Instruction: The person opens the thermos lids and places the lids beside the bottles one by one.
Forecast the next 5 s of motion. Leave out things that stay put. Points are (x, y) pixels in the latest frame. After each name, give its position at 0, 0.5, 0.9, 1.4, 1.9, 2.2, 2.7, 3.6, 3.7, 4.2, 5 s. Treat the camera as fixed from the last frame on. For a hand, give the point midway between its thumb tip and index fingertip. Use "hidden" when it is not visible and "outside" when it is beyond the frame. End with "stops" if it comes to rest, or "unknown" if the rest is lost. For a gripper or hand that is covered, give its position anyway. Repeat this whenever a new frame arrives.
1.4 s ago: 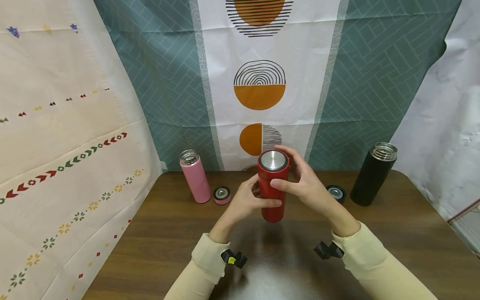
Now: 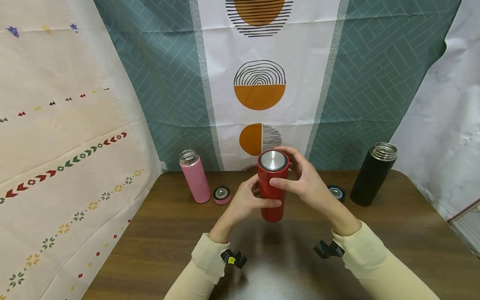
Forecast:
red thermos bottle: (272, 197) (273, 197) (273, 196) (273, 197) (273, 197) (272, 200) (273, 208) (270, 198) (268, 195) (263, 188) (252, 180)
red thermos lid: (273, 165) (274, 165) (274, 164) (275, 163) (277, 162) (277, 165) (279, 170) (290, 156) (292, 155) (294, 157) (291, 160)
left hand: (275, 187) (275, 187) (275, 187) (275, 189) (275, 189) (275, 193) (274, 202) (272, 194) (270, 192) (265, 185) (253, 178)
right hand: (272, 164) (270, 165) (268, 164) (269, 164) (273, 162) (271, 165) (274, 171) (285, 157) (287, 154) (287, 155) (292, 157)

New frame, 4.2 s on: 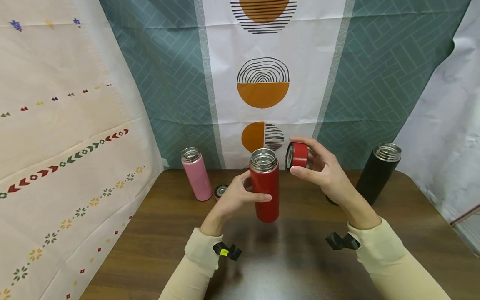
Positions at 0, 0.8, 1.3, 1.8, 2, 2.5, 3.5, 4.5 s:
red thermos bottle: (265, 187) (255, 178) (246, 175) (228, 172) (219, 171) (198, 174) (179, 189) (180, 193)
red thermos lid: (298, 156) (294, 160) (290, 168) (281, 171) (277, 174) (261, 179) (225, 203) (214, 211)
left hand: (267, 184) (255, 177) (247, 172) (229, 169) (221, 168) (195, 169) (175, 181) (177, 187)
right hand: (291, 154) (296, 157) (293, 168) (282, 169) (276, 171) (258, 177) (221, 202) (211, 212)

